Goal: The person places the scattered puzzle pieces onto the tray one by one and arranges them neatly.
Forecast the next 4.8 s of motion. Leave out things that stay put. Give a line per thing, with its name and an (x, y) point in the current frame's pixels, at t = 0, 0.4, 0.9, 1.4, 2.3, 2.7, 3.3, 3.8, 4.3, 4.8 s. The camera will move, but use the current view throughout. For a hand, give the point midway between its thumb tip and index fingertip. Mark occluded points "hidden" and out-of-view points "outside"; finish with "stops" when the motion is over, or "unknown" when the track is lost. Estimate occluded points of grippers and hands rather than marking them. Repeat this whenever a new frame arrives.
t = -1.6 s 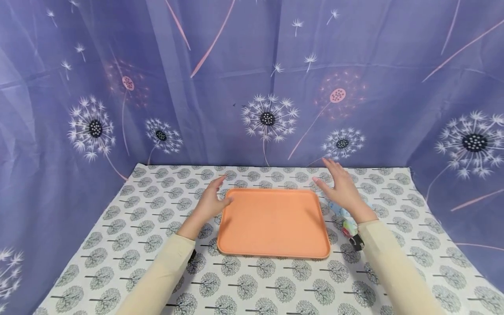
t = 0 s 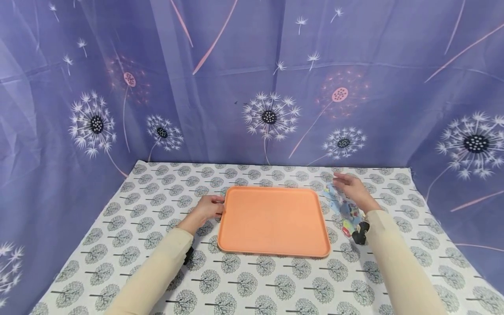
blue puzzle piece with yellow-green patch: (328, 188) (328, 188) (330, 188) (328, 187) (308, 181) (293, 181) (269, 183) (251, 188) (239, 195) (235, 197)
right hand: (336, 177) (335, 184) (332, 188) (334, 185) (315, 177) (299, 178) (275, 181) (256, 187) (244, 192) (240, 193)

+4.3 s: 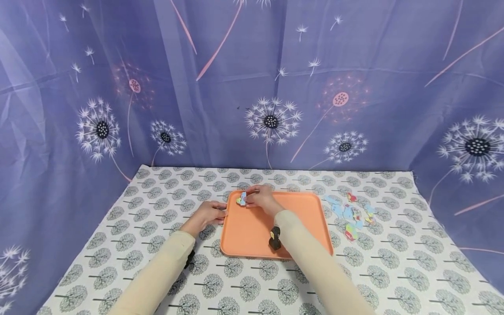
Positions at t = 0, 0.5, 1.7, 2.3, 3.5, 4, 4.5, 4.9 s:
right hand: (246, 195) (242, 196) (242, 196) (255, 187) (322, 177) (331, 187) (334, 195) (333, 196)

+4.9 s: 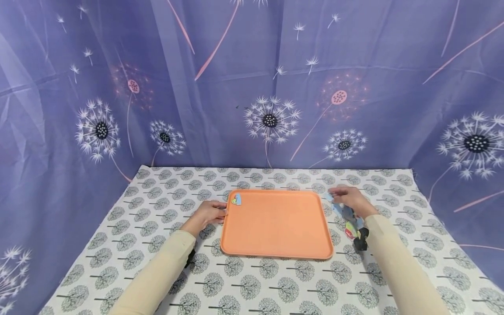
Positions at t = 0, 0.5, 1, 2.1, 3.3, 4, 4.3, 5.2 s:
narrow light blue puzzle piece: (330, 198) (330, 197) (329, 195) (311, 185) (264, 187) (249, 193) (247, 197) (246, 200)
right hand: (333, 195) (332, 196) (333, 194) (315, 181) (268, 184) (253, 191) (251, 194) (250, 197)

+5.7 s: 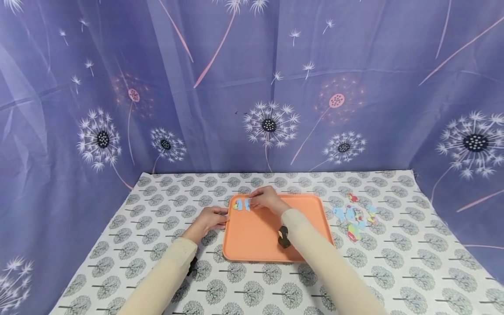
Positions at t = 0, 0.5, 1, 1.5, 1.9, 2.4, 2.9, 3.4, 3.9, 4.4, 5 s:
curved light blue puzzle piece: (339, 214) (339, 214) (339, 214) (339, 214) (339, 214) (339, 214) (339, 214) (339, 213) (339, 213) (338, 211) (334, 202)
right hand: (252, 199) (268, 192) (289, 187) (314, 185) (328, 190) (340, 201) (343, 208) (342, 212) (342, 212) (342, 209) (338, 197)

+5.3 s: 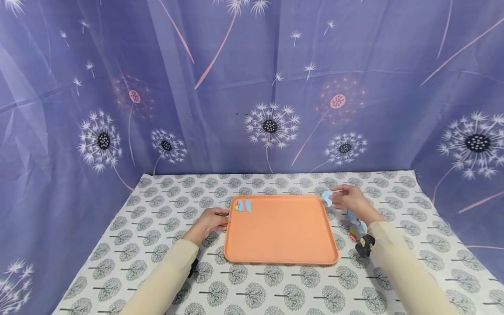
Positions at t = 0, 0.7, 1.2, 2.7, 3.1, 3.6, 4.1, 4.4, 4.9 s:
curved light blue puzzle piece: (327, 198) (300, 193) (287, 193) (257, 203) stops
right hand: (333, 194) (307, 190) (293, 190) (261, 200) (260, 202) (260, 203) (265, 197) (279, 191) (307, 186)

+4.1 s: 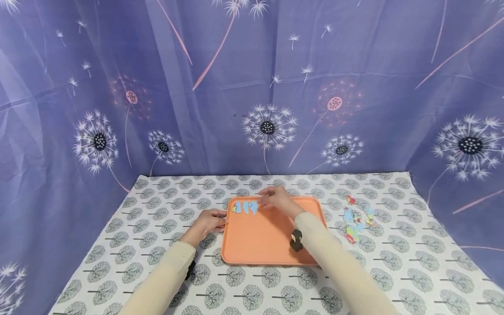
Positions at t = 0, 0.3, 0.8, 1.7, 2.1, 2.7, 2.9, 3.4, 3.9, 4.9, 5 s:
wide light blue puzzle piece: (348, 215) (348, 215) (348, 215) (348, 215) (348, 215) (348, 215) (348, 214) (345, 210) (335, 204) (301, 194) (297, 194)
right hand: (263, 198) (277, 193) (304, 187) (349, 199) (352, 207) (350, 212) (349, 211) (348, 205) (339, 198) (306, 191) (302, 191)

